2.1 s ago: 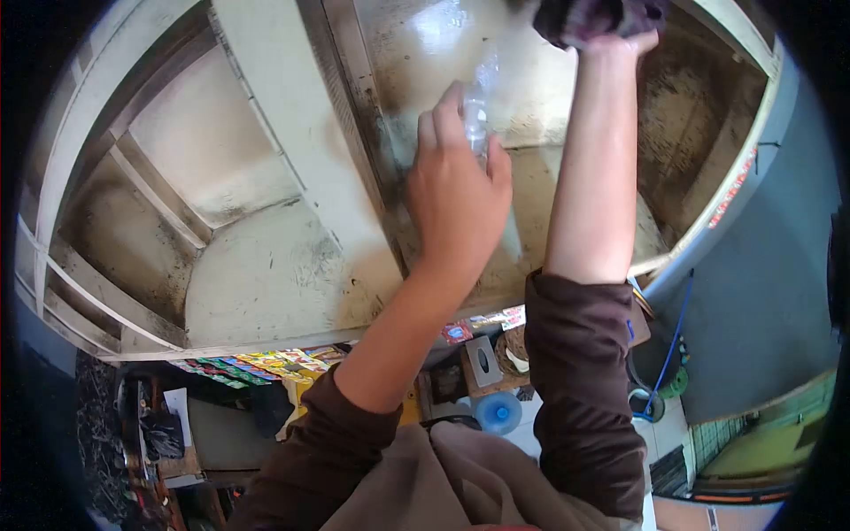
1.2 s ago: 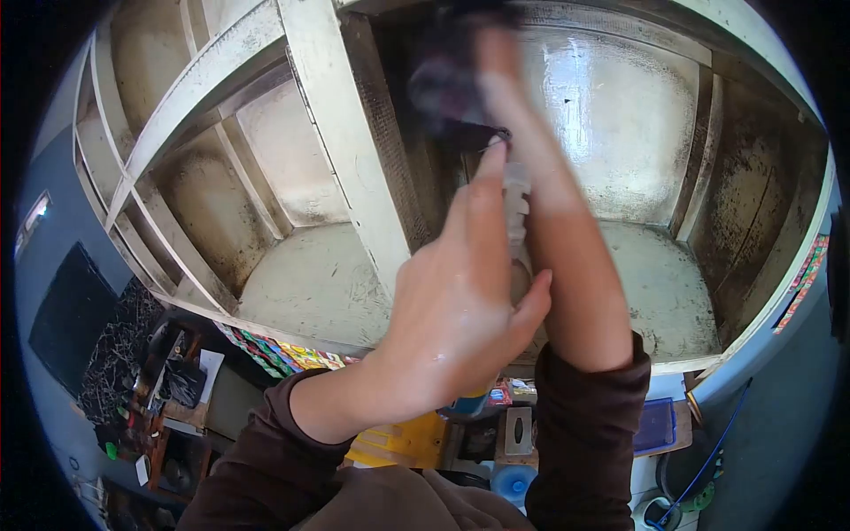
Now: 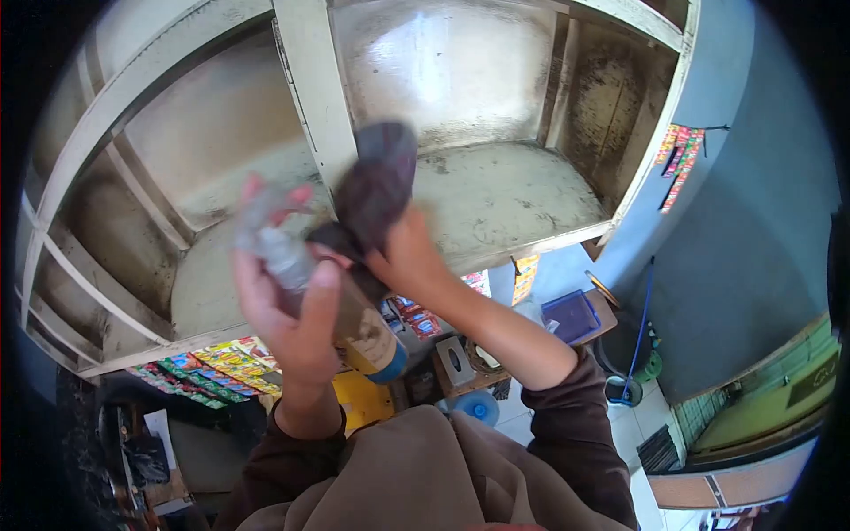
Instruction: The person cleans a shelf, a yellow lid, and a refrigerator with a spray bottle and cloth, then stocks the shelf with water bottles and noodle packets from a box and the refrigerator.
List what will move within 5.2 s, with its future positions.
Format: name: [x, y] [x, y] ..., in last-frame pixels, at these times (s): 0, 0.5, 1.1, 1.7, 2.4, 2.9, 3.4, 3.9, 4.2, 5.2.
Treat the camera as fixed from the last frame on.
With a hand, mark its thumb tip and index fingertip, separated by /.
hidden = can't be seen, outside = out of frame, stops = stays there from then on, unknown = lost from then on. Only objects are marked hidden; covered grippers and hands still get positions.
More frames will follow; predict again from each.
clear spray bottle with yellow and blue label: [343, 308] [460, 239] [437, 270] [456, 255] [432, 293] [433, 295] [402, 321] [449, 297] [541, 235] [391, 347]
dark purple checked cloth: [375, 189] [534, 170] [543, 163] [502, 192] [493, 215] [402, 194] [515, 163] [560, 223] [675, 94] [435, 211]
left hand: [339, 263]/[282, 187] [462, 176]/[430, 154] [451, 217]/[444, 196] [452, 184]/[437, 173] [434, 228]/[443, 214] [428, 227]/[437, 212] [402, 261]/[410, 244] [450, 229]/[455, 214] [572, 172]/[566, 170] [399, 288]/[408, 263]
right hand: [365, 231]/[357, 196] [516, 162]/[538, 138] [520, 172]/[536, 158] [495, 201]/[505, 176] [500, 216]/[499, 197] [415, 229]/[418, 214] [484, 171]/[499, 156] [584, 225]/[577, 199] [642, 107]/[685, 102] [459, 228]/[452, 210]

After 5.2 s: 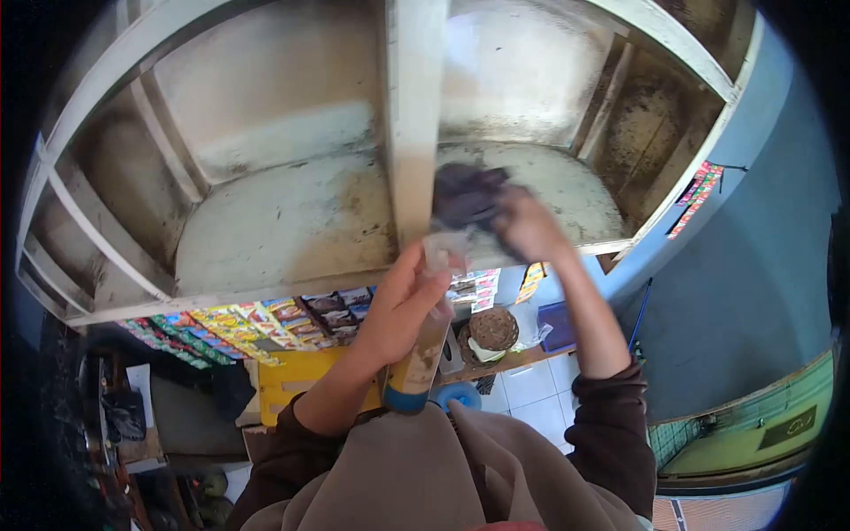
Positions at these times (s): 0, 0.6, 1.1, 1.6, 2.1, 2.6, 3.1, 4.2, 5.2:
clear spray bottle with yellow and blue label: [425, 332] [379, 331] [356, 329] [427, 341] [477, 276] [431, 338] [380, 352] [221, 432] [283, 492]
dark purple checked cloth: [473, 202] [483, 261] [418, 177] [598, 283] [592, 213] [472, 239] [498, 175] [257, 289] hidden
left hand: [443, 273]/[452, 249] [379, 277]/[387, 249] [329, 275]/[336, 241] [440, 293]/[446, 262] [501, 216]/[490, 194] [428, 278]/[430, 241] [356, 294]/[354, 258] [188, 406]/[185, 389] [278, 491]/[266, 494]
right hand: [494, 222]/[489, 204] [449, 295]/[456, 269] [389, 247]/[390, 213] [573, 303]/[592, 283] [612, 222]/[613, 194] [478, 252]/[477, 226] [480, 186]/[495, 175] [272, 323]/[258, 294] [376, 416]/[364, 404]

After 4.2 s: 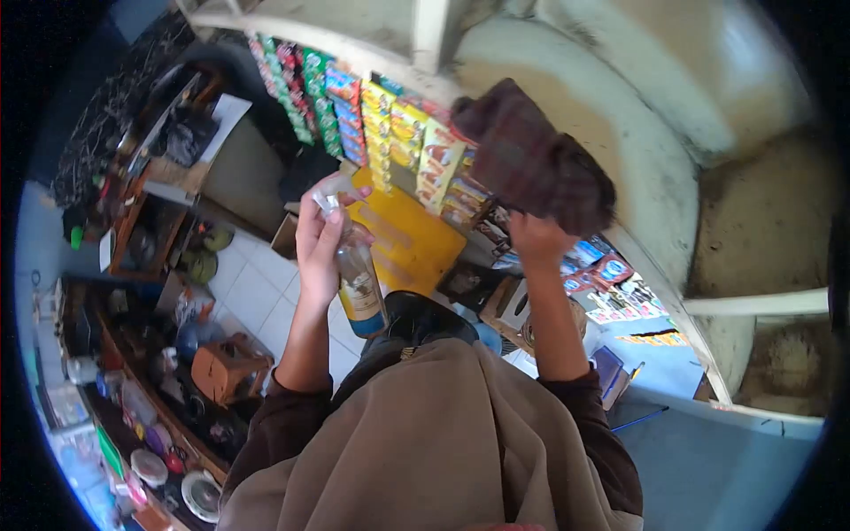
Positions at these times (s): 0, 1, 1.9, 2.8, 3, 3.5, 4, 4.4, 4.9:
clear spray bottle with yellow and blue label: [353, 268] [309, 325] [267, 292] [291, 233] [301, 227] [329, 232] [337, 232] [338, 231] [325, 226]
dark purple checked cloth: [534, 159] hidden hidden [389, 249] [365, 246] [367, 250] [370, 253] [379, 244] [353, 227]
left hand: [335, 208]/[338, 179] [304, 321]/[287, 313] [272, 288]/[259, 276] [300, 216]/[298, 209] [314, 212]/[314, 202] [345, 220]/[345, 206] [352, 220]/[353, 209] [353, 219]/[352, 209] [335, 213]/[335, 206]
right hand: [511, 200]/[534, 167] [431, 309]/[430, 291] [429, 302]/[437, 300] [392, 242]/[394, 236] [374, 245]/[376, 238] [370, 258]/[375, 252] [375, 262]/[380, 256] [382, 249]/[390, 243] [351, 234]/[355, 228]

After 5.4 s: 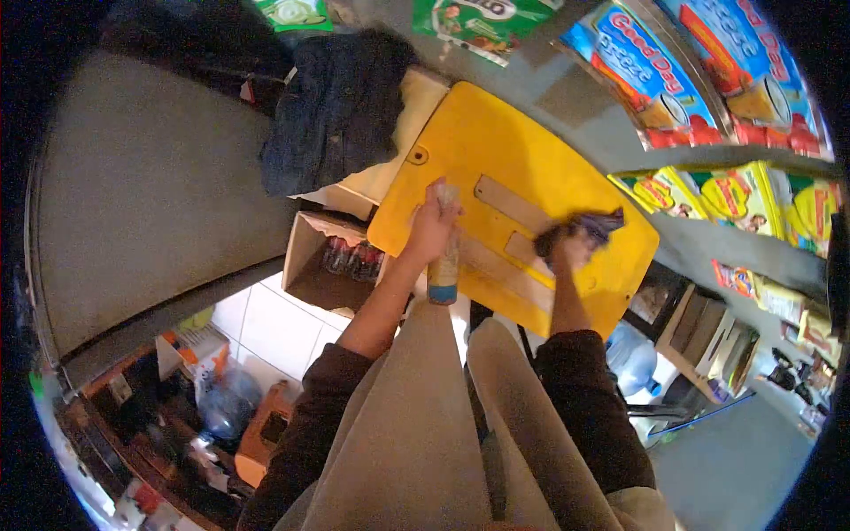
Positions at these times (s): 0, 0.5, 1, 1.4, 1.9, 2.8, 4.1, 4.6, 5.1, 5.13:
clear spray bottle with yellow and blue label: [445, 248] [378, 267] [481, 264] [481, 294] [495, 306] [560, 303] [453, 293] [437, 295] [426, 302] [426, 302]
dark purple checked cloth: [576, 235] [484, 176] [433, 203] [610, 248] [498, 237] [510, 222] [485, 249] [547, 210] [519, 192] [519, 192]
left hand: [460, 204]/[443, 184] [379, 220]/[361, 198] [496, 215]/[463, 179] [503, 253]/[478, 218] [505, 260]/[483, 240] [574, 254]/[568, 230] [433, 256]/[431, 250] [419, 257]/[414, 245] [403, 260]/[403, 249] [404, 261]/[401, 248]
right hand: [556, 234]/[571, 232] [496, 187]/[507, 186] [464, 228]/[459, 209] [592, 256]/[605, 248] [502, 284]/[498, 265] [536, 250]/[539, 231] [501, 284]/[485, 267] [546, 220]/[558, 197] [503, 212]/[511, 180] [503, 213]/[511, 180]

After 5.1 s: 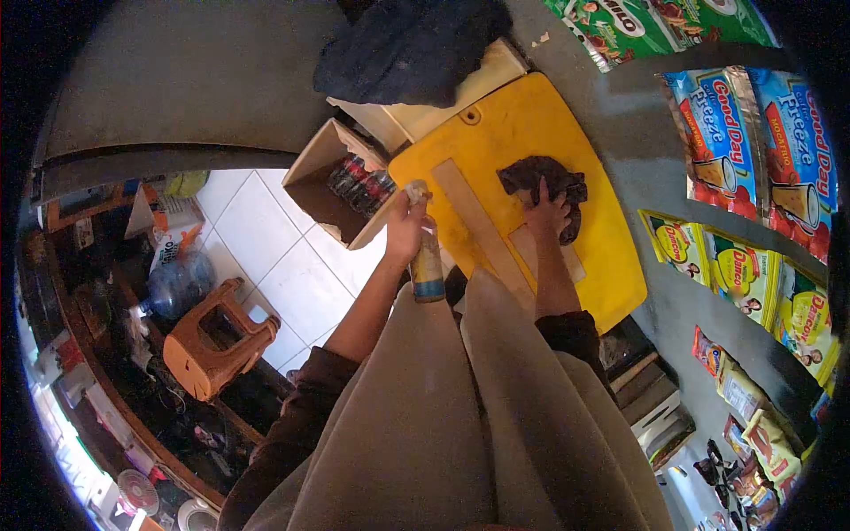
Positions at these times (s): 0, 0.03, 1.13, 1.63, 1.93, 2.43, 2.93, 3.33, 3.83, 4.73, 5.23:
clear spray bottle with yellow and blue label: [424, 247] [424, 247] [421, 252] [429, 241] [431, 253] [432, 278] [408, 288] [375, 294] [197, 421] [39, 303] [37, 211]
dark purple checked cloth: [546, 191] [546, 191] [525, 231] [469, 150] [549, 197] [556, 317] [549, 254] [455, 188] [461, 238] [58, 289] hidden
left hand: [421, 198]/[424, 189] [421, 199]/[423, 187] [421, 203]/[421, 187] [431, 190]/[432, 176] [437, 205]/[439, 191] [446, 230]/[449, 214] [420, 240]/[425, 226] [371, 241]/[378, 232] [145, 393]/[154, 358] unknown
right hand: [523, 203]/[544, 178] [523, 203]/[544, 178] [539, 243]/[545, 227] [452, 168]/[452, 151] [560, 227]/[565, 213] [534, 318]/[548, 308] [543, 272]/[557, 258] [445, 208]/[441, 189] [470, 250]/[453, 212] unknown

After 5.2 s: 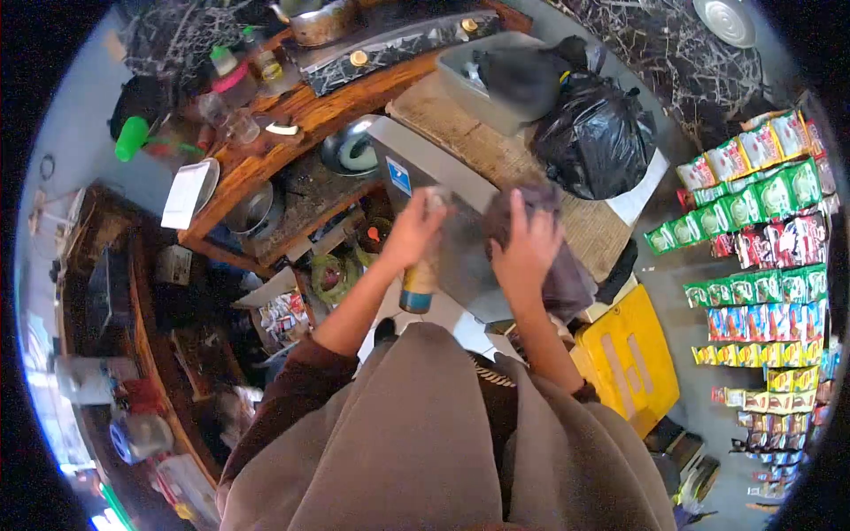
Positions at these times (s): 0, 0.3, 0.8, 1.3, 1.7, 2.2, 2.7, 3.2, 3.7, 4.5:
clear spray bottle with yellow and blue label: [424, 258] [403, 221] [340, 198] [344, 224] [349, 229] [411, 283] [459, 313] [392, 291] [371, 272] [335, 272]
dark purple checked cloth: [538, 246] [485, 217] [410, 158] [460, 203] [506, 278] [503, 287] [506, 290] [511, 305] [455, 261] [460, 256]
left hand: [443, 206]/[439, 193] [433, 174]/[437, 167] [350, 154]/[361, 138] [352, 178]/[363, 169] [367, 190]/[380, 179] [436, 241]/[446, 232] [475, 277]/[478, 269] [399, 245]/[404, 242] [364, 225]/[372, 223] [337, 236]/[344, 232]
right hand: [499, 231]/[516, 194] [493, 247]/[484, 205] [411, 181]/[390, 147] [445, 213]/[443, 200] [503, 290]/[496, 282] [517, 298]/[515, 295] [521, 302]/[510, 295] [509, 315]/[502, 301] [455, 270]/[449, 260] [466, 269]/[460, 256]

